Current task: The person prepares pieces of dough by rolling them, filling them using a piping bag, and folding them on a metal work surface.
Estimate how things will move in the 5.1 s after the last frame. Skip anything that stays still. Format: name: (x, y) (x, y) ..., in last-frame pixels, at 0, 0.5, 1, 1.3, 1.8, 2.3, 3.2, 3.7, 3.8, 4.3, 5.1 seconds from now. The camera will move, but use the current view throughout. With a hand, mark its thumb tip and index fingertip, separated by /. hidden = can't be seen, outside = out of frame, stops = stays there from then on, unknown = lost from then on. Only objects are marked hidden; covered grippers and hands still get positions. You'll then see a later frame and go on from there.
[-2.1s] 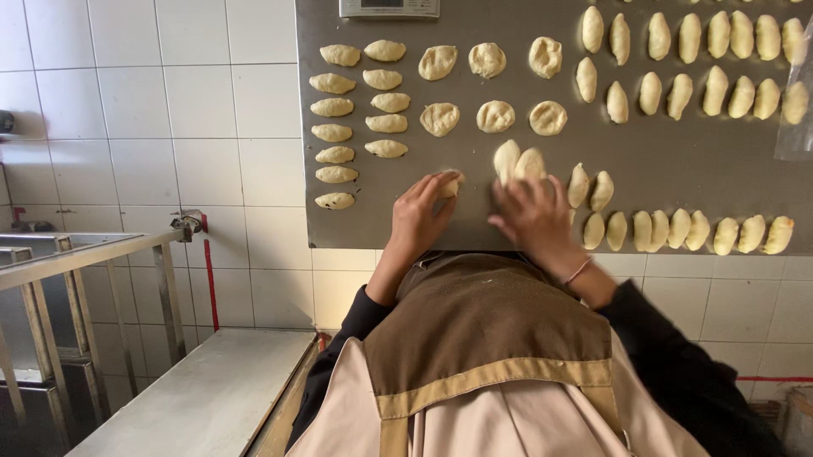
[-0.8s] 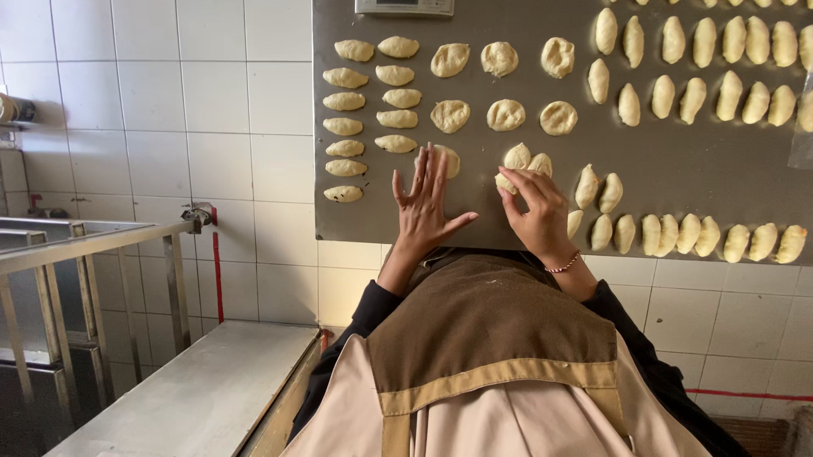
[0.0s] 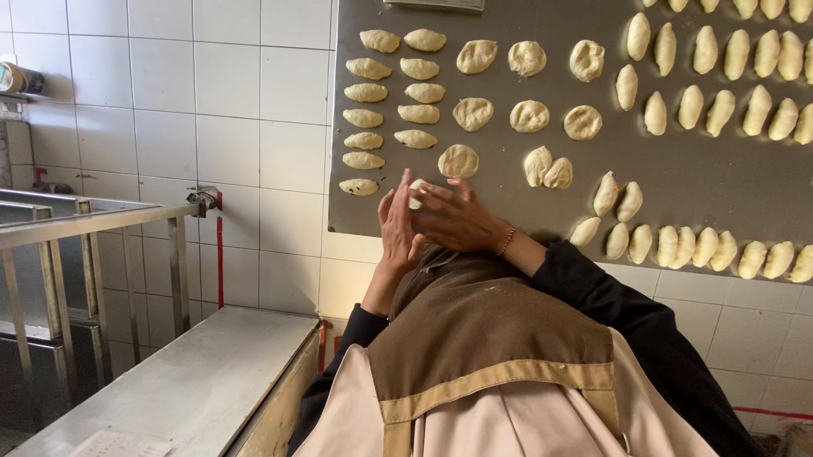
pale dough piece: (537, 165) (537, 165) (520, 166) (507, 171) (503, 172) (507, 179) stops
pale dough piece: (558, 173) (558, 173) (553, 176) (652, 181) (549, 164) (566, 153) (566, 171) stops
left hand: (419, 231)/(405, 182) (460, 210)/(430, 175) (495, 182)/(507, 157) (482, 190)/(491, 157) (517, 234)/(506, 178) (568, 219)/(574, 160) (453, 167)/(450, 143) (465, 174)/(462, 148) (464, 176)/(460, 149) (464, 177)/(459, 149) (455, 157)/(451, 131)
right hand: (426, 231)/(415, 205) (531, 190)/(567, 149) (548, 188)/(550, 162) (639, 193)/(648, 171) (535, 193)/(561, 157) (557, 203)/(570, 177) outside outside outside outside outside

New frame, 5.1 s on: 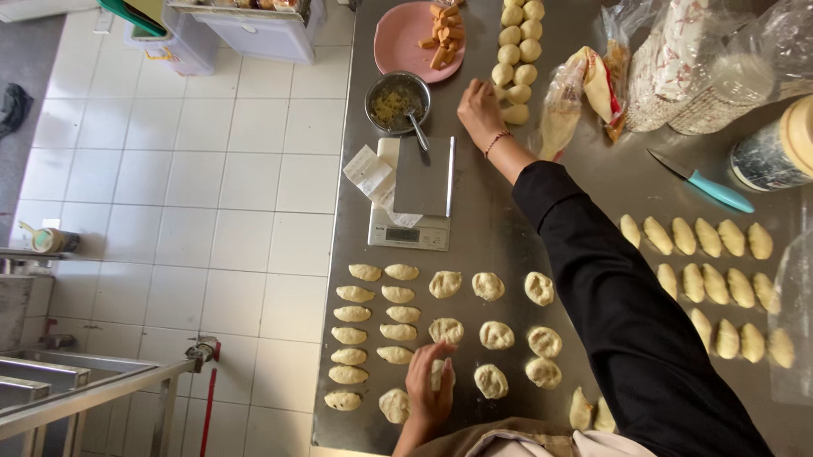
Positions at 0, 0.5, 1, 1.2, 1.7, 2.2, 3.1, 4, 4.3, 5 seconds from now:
small dough ball: (514, 114) (458, 317) (452, 427) (455, 427) (455, 412) (437, 441) stops
small dough ball: (498, 94) (446, 302) (639, 431) (510, 425) (484, 410) (482, 406) (475, 434) stops
small dough ball: (518, 94) (476, 317) (642, 455) (526, 454) (503, 435) (502, 427) hidden hidden (522, 440) (522, 440)
pink plate with sausage pieces: (419, 42) (419, 42) hidden hidden hidden hidden hidden hidden hidden (435, 57)
left hand: (447, 359)/(444, 340) (409, 346)/(424, 290) (466, 438)/(461, 414) (465, 428)/(458, 405) (470, 452)/(453, 397) (496, 443)/(477, 390) (540, 456)/(530, 402) outside/(440, 424) (358, 422)/(345, 404) (341, 388)/(309, 381)
right hand: (478, 95)/(482, 87) (465, 274)/(465, 258) (661, 438)/(651, 417) (523, 425)/(521, 404) (489, 428)/(512, 389) (500, 427)/(507, 410) (528, 424)/(532, 409) (484, 416)/(481, 394) (487, 159)/(492, 152) (471, 73)/(472, 78)

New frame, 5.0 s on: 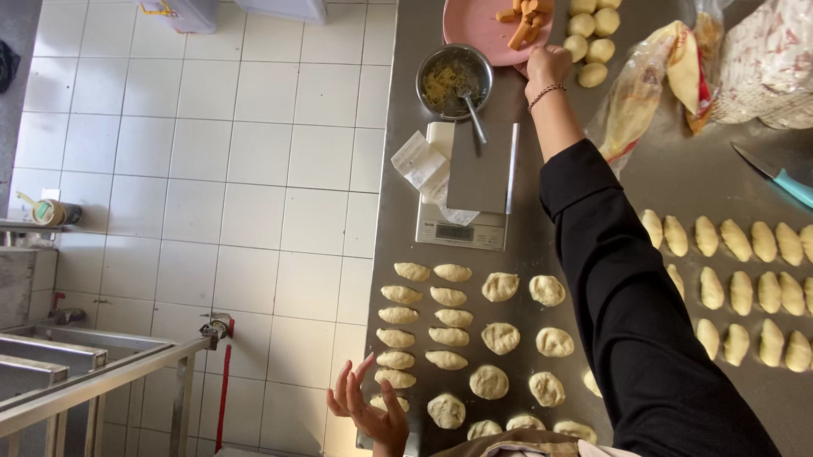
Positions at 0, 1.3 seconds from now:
pink plate with sausage pieces: (497, 23) (551, 214)
left hand: (382, 379)/(352, 372) (468, 434)/(461, 419)
right hand: (533, 44)/(534, 50) (624, 176)/(631, 162)

